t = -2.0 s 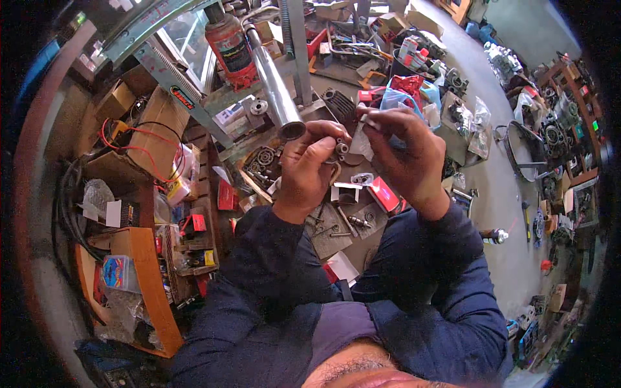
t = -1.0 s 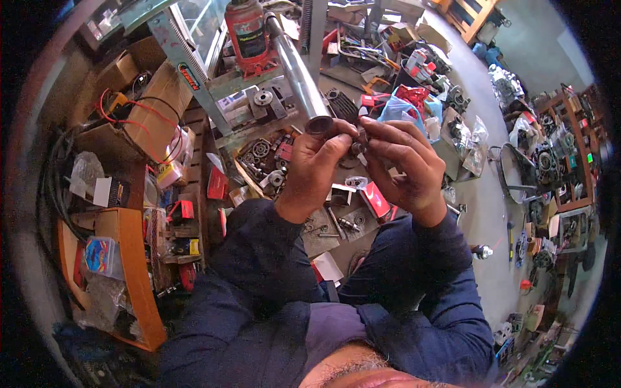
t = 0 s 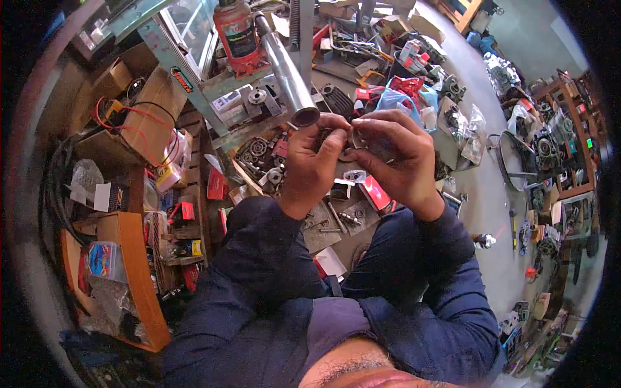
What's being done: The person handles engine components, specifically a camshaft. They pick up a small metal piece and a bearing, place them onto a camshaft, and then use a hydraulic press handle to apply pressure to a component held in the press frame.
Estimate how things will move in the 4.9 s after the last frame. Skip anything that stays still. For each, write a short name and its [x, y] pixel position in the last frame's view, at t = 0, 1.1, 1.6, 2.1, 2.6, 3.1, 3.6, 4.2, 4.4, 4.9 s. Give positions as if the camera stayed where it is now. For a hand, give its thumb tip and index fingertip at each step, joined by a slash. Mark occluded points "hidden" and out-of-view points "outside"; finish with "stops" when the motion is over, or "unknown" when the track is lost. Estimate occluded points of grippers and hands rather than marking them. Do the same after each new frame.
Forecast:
steel camshaft: [349, 144] [339, 135] [341, 136] [340, 142] [349, 142] [340, 143] [334, 143] stops
left hand: [340, 130]/[349, 127] [334, 136]/[333, 117] [353, 138]/[349, 119] [349, 138]/[347, 127] [341, 140]/[355, 132] [346, 145]/[344, 135] [344, 149]/[336, 127] [342, 151]/[332, 127] [343, 154]/[330, 127] [341, 152]/[323, 125]
right hand: [354, 154]/[359, 123] [354, 151]/[356, 120] [361, 154]/[362, 123] [365, 160]/[380, 116] [362, 161]/[378, 125] [359, 156]/[367, 119] [359, 156]/[357, 134] [358, 163]/[356, 145] [357, 165]/[355, 147] [359, 157]/[360, 140]

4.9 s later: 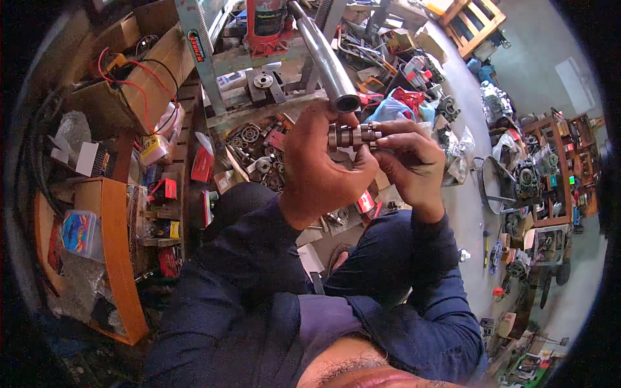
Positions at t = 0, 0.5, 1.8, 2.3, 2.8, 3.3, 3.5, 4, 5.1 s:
steel camshaft: [352, 135] [353, 134] [351, 138] [361, 139] [351, 135] [349, 135] [347, 135] [349, 137] [355, 160]
left hand: [361, 148]/[352, 118] [356, 144]/[350, 112] [365, 150]/[348, 120] [370, 146]/[370, 129] [367, 143]/[351, 116] [364, 146]/[348, 111] [361, 146]/[346, 114] [363, 147]/[348, 114] [370, 163]/[369, 143]
right hand: [374, 155]/[379, 140] [374, 155]/[377, 143] [372, 155]/[376, 131] [380, 146]/[382, 122] [377, 150]/[381, 127] [372, 149]/[373, 134] [370, 151]/[374, 136] [375, 154]/[373, 142] [383, 158]/[364, 144]

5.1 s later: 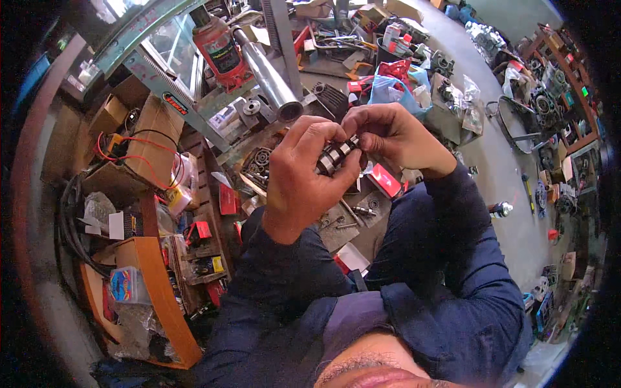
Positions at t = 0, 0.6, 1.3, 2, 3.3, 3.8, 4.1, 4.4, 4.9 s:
steel camshaft: [337, 155] [325, 151] [321, 143] [315, 139] [349, 172] [353, 173] [349, 157] [361, 143] [383, 93]
left hand: [352, 153]/[341, 135] [344, 146]/[331, 132] [326, 150]/[324, 127] [312, 145]/[311, 121] [346, 154]/[353, 149] [348, 152]/[362, 148] [342, 135]/[358, 134] [356, 125]/[357, 114] [373, 58]/[378, 63]
right hand: [361, 144]/[344, 136] [358, 144]/[344, 134] [346, 149]/[345, 136] [338, 144]/[332, 131] [379, 158]/[347, 154] [386, 153]/[363, 154] [382, 143]/[358, 131] [390, 134]/[371, 118] [399, 84]/[391, 64]

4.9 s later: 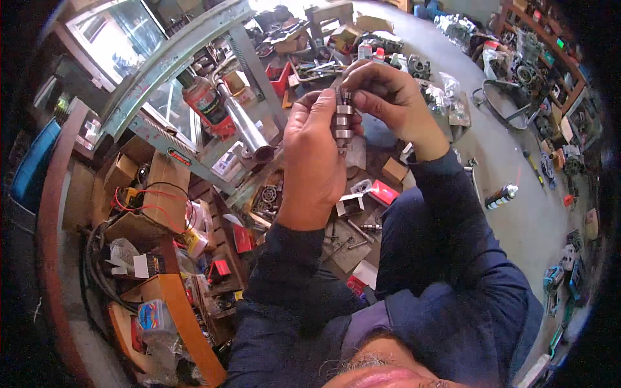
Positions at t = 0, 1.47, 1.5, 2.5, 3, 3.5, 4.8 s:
left hand: [326, 91]/[334, 93] [320, 82]/[342, 74] [321, 82]/[342, 74] [328, 82]/[333, 80] [331, 84]/[335, 78] [315, 80]/[331, 79] [315, 79]/[327, 82]
right hand: [354, 107]/[345, 91] [373, 107]/[368, 89] [373, 108]/[368, 90] [361, 113]/[355, 94] [362, 113]/[356, 94] [364, 111]/[356, 91] [358, 110]/[352, 90]

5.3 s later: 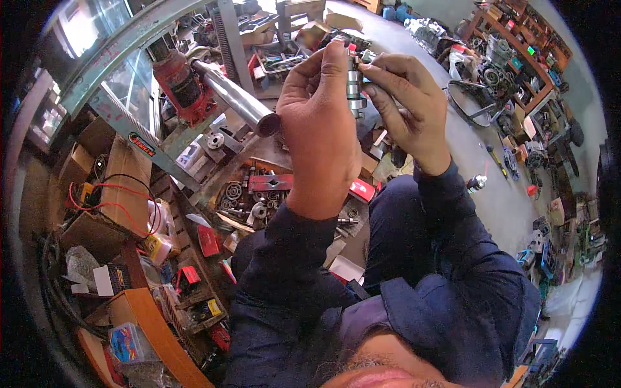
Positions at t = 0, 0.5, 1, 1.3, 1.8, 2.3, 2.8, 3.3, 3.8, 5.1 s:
steel camshaft: [354, 87] [353, 89] [350, 92] [350, 93] [345, 94] [352, 102] [358, 108] [356, 107] [355, 107] [286, 154]
left hand: [331, 48]/[338, 55] [337, 50]/[337, 54] [339, 51]/[335, 55] [334, 49]/[335, 53] [326, 55]/[338, 60] [307, 62]/[327, 61] [341, 92]/[346, 74] [340, 86]/[349, 76] [333, 83]/[340, 67] [280, 133]/[294, 138]
right hand: [371, 92]/[364, 68] [367, 94]/[363, 69] [367, 98]/[362, 70] [367, 101]/[361, 68] [371, 102]/[368, 61] [370, 107]/[369, 84] [373, 90]/[379, 84] [373, 92]/[372, 82] [375, 89]/[361, 71] [331, 241]/[326, 236]

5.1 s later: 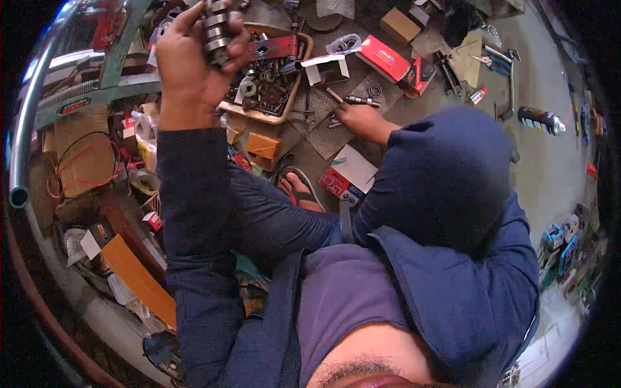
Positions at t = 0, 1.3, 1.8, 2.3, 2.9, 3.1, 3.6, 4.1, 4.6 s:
steel camshaft: [217, 34] [307, 58] [292, 3] outside outside outside outside outside [195, 5]
small ball bearing: hidden [337, 5] outside outside outside outside outside outside outside
left hand: [199, 8]/[228, 6] [315, 72]/[314, 45] [309, 30]/outside outside outside outside [235, 6]/outside [228, 16]/outside [197, 8]/outside
right hand: [348, 120]/[342, 113] [342, 13]/[337, 6] outside outside outside outside [173, 0]/outside [169, 6]/outside unknown

